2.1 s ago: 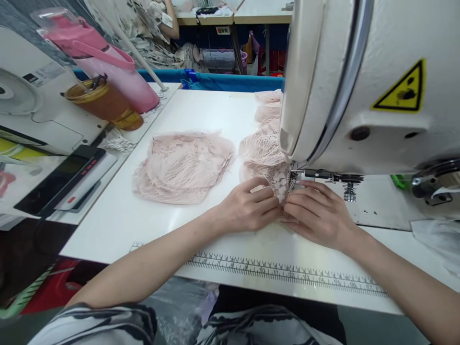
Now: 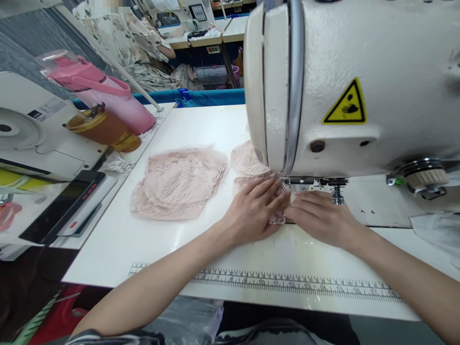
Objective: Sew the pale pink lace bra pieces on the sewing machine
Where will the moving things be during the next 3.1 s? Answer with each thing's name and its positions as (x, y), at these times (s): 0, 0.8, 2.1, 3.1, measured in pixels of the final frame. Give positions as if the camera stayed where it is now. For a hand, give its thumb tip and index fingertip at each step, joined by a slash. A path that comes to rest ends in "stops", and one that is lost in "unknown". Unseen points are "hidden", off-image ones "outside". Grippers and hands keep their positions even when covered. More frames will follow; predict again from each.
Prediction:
pale pink lace bra piece: (262, 194) (262, 191) (259, 184) (258, 180)
left hand: (283, 219)/(290, 193) (272, 211)/(284, 197) (276, 206)/(283, 190) (278, 207)/(285, 190)
right hand: (303, 207)/(295, 216) (295, 209)/(286, 213) unknown

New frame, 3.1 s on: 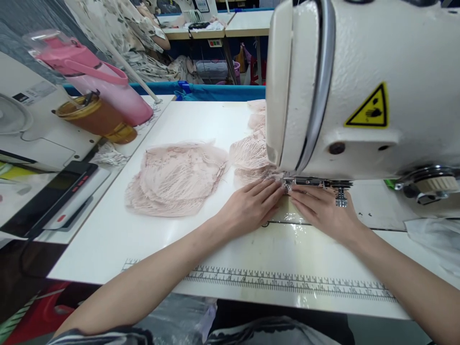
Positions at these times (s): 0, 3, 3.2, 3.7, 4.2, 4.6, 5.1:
pale pink lace bra piece: (259, 179) (270, 185) stops
pale pink lace bra piece: (178, 176) (25, 131) (229, 236) (279, 240) (270, 231) (268, 232) (265, 234)
left hand: (279, 206)/(286, 190) outside (235, 187)/(233, 192) (296, 215)/(298, 199) (285, 218)/(294, 195) (283, 222)/(292, 194) (280, 224)/(292, 198)
right hand: (297, 199)/(292, 194) (304, 189)/(304, 187) (305, 188)/(303, 185) (315, 189)/(302, 187) unknown

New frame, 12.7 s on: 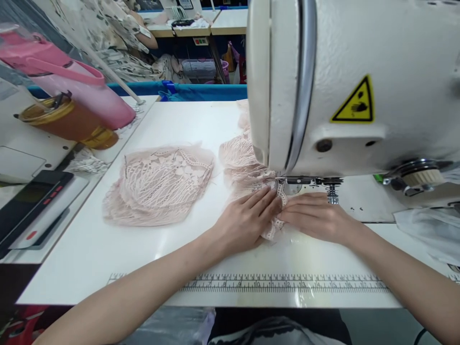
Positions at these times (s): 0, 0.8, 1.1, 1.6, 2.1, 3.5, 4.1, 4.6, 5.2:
pale pink lace bra piece: (263, 199) (263, 198) (261, 197) (258, 192) (259, 191) (260, 189) (259, 185) stops
left hand: (269, 223)/(280, 200) (279, 227)/(284, 199) (277, 220)/(284, 198) (271, 221)/(278, 203) (268, 216)/(278, 198) (275, 216)/(283, 197) (265, 209)/(277, 198) stops
right hand: (291, 218)/(280, 220) (295, 210)/(287, 212) (294, 207)/(286, 209) (290, 216)/(278, 216) (287, 212)/(273, 211) unknown

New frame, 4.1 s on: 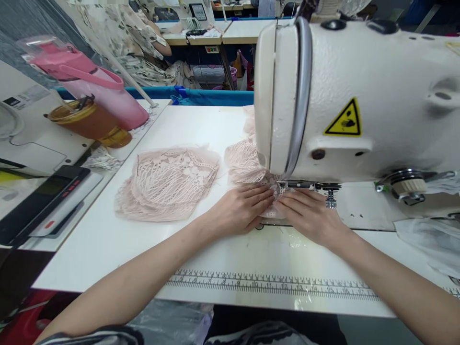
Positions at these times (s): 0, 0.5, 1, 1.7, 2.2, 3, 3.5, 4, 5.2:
left hand: (265, 211)/(277, 201) (266, 212)/(280, 200) (268, 213)/(280, 198) (273, 214)/(284, 200) (273, 212)/(283, 198) (267, 206)/(278, 193) (267, 211)/(277, 197) (271, 212)/(278, 197) (276, 218)/(283, 198)
right hand: (291, 207)/(278, 208) (286, 210)/(276, 213) (291, 207)/(281, 209) (300, 202)/(289, 202) unknown

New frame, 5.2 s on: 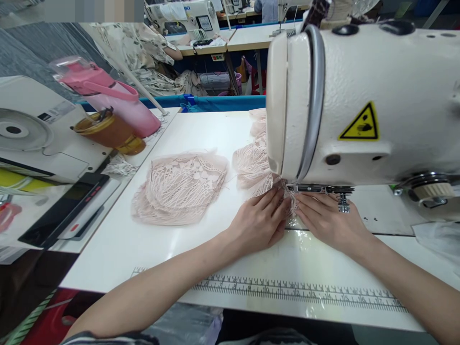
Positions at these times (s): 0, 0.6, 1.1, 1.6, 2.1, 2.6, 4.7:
pale pink lace bra piece: (264, 187) (264, 185) (264, 183) (263, 183) (263, 183) (260, 182) (242, 221)
left hand: (286, 221)/(292, 201) (285, 220)/(292, 202) (279, 213)/(287, 199) (281, 215)/(287, 198) (284, 215)/(287, 198) (283, 215)/(287, 196) (188, 267)/(193, 246)
right hand: (301, 208)/(299, 199) (298, 210)/(296, 201) (294, 212)/(294, 204) (298, 210)/(293, 198) (295, 210)/(293, 201) (298, 208)/(293, 197) (306, 206)/(320, 204)

